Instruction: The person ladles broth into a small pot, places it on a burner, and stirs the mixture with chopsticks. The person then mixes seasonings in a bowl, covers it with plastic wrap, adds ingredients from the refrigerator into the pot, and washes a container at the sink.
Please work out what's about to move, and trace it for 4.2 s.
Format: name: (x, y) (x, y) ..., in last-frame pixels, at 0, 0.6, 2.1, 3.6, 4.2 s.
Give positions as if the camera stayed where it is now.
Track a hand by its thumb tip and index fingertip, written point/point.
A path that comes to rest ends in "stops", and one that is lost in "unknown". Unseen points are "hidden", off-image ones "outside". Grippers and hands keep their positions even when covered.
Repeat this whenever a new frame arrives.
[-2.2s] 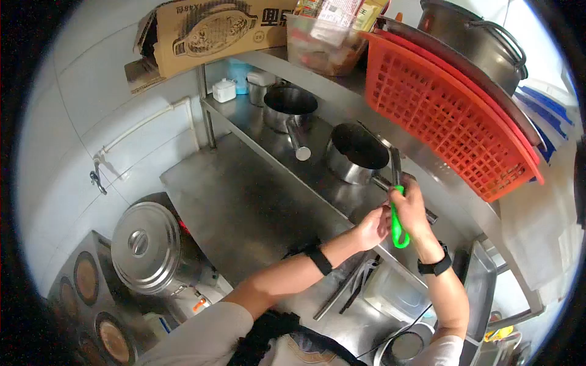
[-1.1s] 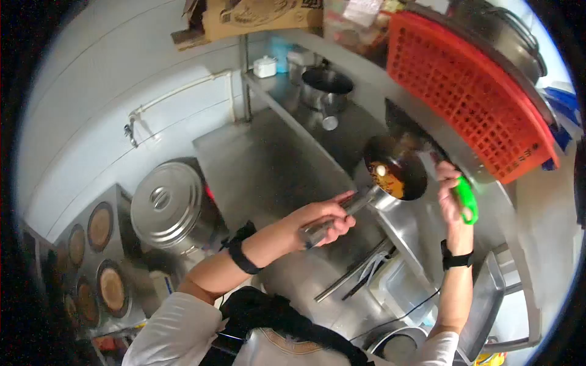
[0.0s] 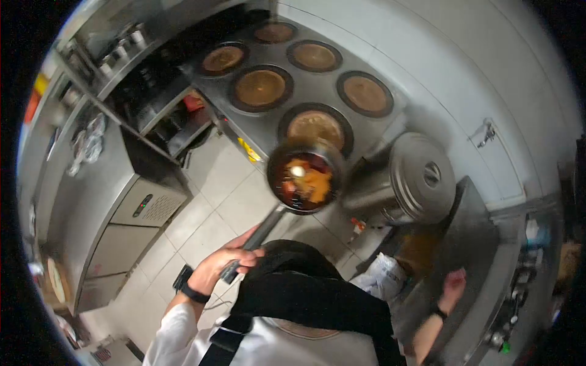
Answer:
small steel saucepan with sauce: (305, 177) (327, 145) (418, 173) (405, 163) (415, 167)
large steel stockpot lid: (424, 178) (423, 175) (475, 237) stops
long steel ladle: hidden hidden (419, 354) (424, 191) (446, 202)
left hand: (253, 259)/(264, 228) (302, 237)/(291, 222) (370, 198)/(365, 192) (373, 205)/(370, 188) (388, 204)/(387, 190)
right hand: (462, 276)/(462, 272) (424, 172)/(425, 171) (404, 345)/(400, 346) (428, 225)/(429, 215) (443, 272)/(451, 255)

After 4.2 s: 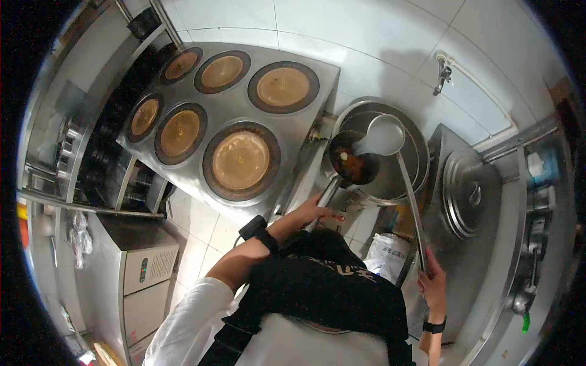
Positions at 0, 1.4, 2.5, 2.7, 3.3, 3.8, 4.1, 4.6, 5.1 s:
small steel saucepan with sauce: (353, 158) (353, 159) (354, 160) (354, 161) (340, 163) (305, 152) (278, 147) (243, 166) (210, 171)
large steel stockpot lid: (469, 194) (469, 194) (469, 194) (469, 194) (469, 194) (469, 194) (473, 193) (440, 167) (399, 145)
long steel ladle: (407, 188) (386, 178) (407, 192) (408, 195) (440, 263) hidden hidden hidden hidden
left hand: (331, 215)/(330, 194) (327, 218)/(323, 199) (329, 219)/(326, 196) (328, 219)/(324, 197) (295, 226)/(300, 203) (268, 238)/(271, 210) (267, 246)/(257, 218) (264, 271)/(249, 243) (236, 266)/(225, 239)
right hand: (421, 273)/(429, 250) (399, 196)/(397, 187) (408, 287)/(418, 266) (404, 284)/(416, 262) (389, 310)/(408, 302) (439, 292)/(447, 294) (442, 193)/(446, 189) (447, 174)/(448, 170) (403, 152)/(402, 144)

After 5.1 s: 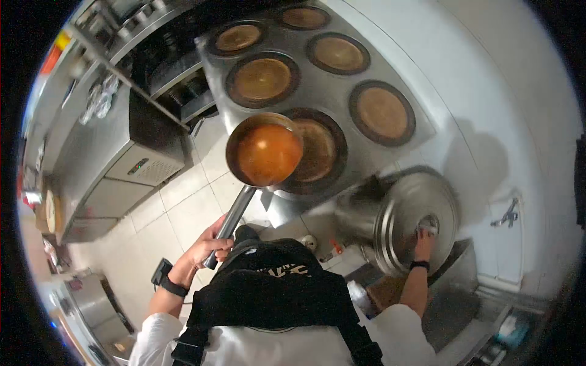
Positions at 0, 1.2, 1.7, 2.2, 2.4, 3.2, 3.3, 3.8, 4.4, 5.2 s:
small steel saucepan with sauce: (265, 150) (303, 148) (261, 151) stops
large steel stockpot lid: (420, 225) hidden hidden hidden hidden (404, 312) stops
pair of long dark chopsticks: hidden hidden hidden hidden hidden hidden hidden outside outside (147, 329)
left hand: (231, 246)/(235, 213) (260, 229)/(260, 193) (195, 219)/(192, 194) (103, 272)/(105, 266) (99, 273)/(98, 266) (160, 334)/(156, 330) (193, 360)/(189, 359) outside outside (140, 362)/(143, 357)
right hand: (420, 236)/(424, 229) (325, 330)/(320, 318) (263, 320)/(260, 311) (108, 282)/(106, 280) (107, 281)/(105, 280) (145, 311)/(146, 311) (163, 332)/(164, 331) (209, 363)/(210, 360) outside (133, 355)/(141, 356)

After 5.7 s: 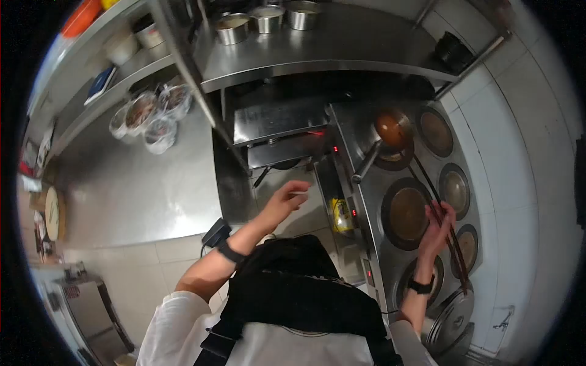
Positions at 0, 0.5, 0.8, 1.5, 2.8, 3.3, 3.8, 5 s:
small steel saucepan with sauce: (391, 132) (397, 124) (398, 122) (395, 129) (397, 136) stops
pair of long dark chopsticks: (441, 220) (428, 154) (437, 156) (440, 156) (437, 151) (437, 152) (434, 154) (448, 155)
left hand: (306, 196)/(308, 188) (365, 178)/(364, 155) (357, 166)/(365, 141) (352, 169)/(355, 148) (365, 215)/(359, 193) (360, 211)/(356, 191) (360, 189)/(353, 175) (357, 161)/(359, 141)
right hand: (451, 215)/(444, 204) (428, 144)/(421, 145) (435, 146)/(431, 147) (439, 147)/(434, 152) (432, 141)/(429, 143) (432, 142)/(430, 143) (425, 145)/(424, 146) (442, 146)/(437, 151)

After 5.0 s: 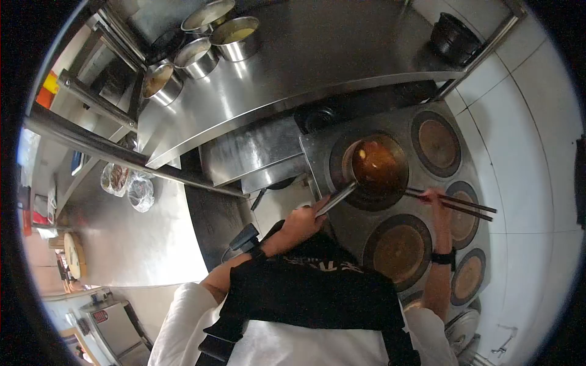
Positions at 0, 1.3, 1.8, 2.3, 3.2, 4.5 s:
pair of long dark chopsticks: (440, 200) (443, 191) (442, 191) (429, 192) (446, 188) hidden
left hand: (324, 218)/(327, 195) (323, 223)/(328, 201) (321, 223)/(327, 201) (322, 224)/(327, 202) (324, 219)/(320, 192) (153, 265)/(153, 259)
right hand: (432, 191)/(426, 195) (435, 183)/(428, 188) (430, 184)/(425, 188) (418, 182)/(413, 186) (463, 212)/(460, 207) (142, 65)/(143, 54)

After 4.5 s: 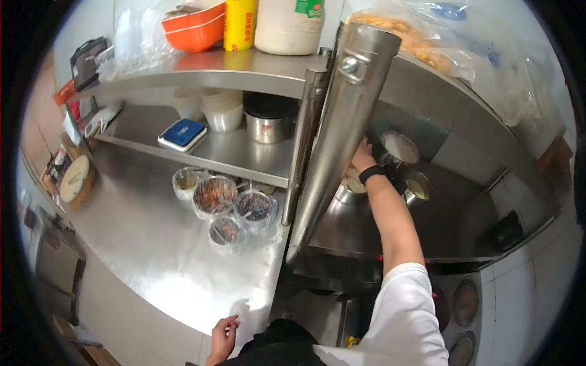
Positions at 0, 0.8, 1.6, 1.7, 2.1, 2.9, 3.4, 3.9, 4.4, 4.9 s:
black plastic lid: hidden (384, 128) (400, 147) (400, 147) (400, 147) (400, 147) (400, 147) (400, 147) hidden hidden
steel bowl of brown seasoning: hidden (343, 150) (338, 149) (336, 149) (360, 120) (334, 268) (320, 275) (350, 293) (411, 316) (427, 315)
metal seasoning spoon: hidden hidden hidden hidden hidden hidden (420, 185) (447, 297) (424, 326) (436, 329)
left hand: (236, 325)/(236, 317) (257, 312)/(260, 305) (255, 302)/(258, 295) (255, 303)/(257, 296) (266, 293)/(271, 284) (318, 278)/(314, 263) (297, 288)/(298, 269) (333, 308)/(327, 281) (401, 327)/(395, 306) (424, 321)/(414, 309)
right hand: (347, 149)/(351, 139) (398, 118)/(399, 114) (353, 140)/(354, 139) (355, 141)/(357, 141) (376, 124)/(377, 124) (401, 167)/(407, 161) (429, 168)/(431, 167) (489, 319)/(479, 317) (431, 350)/(426, 345) (453, 344)/(448, 341)

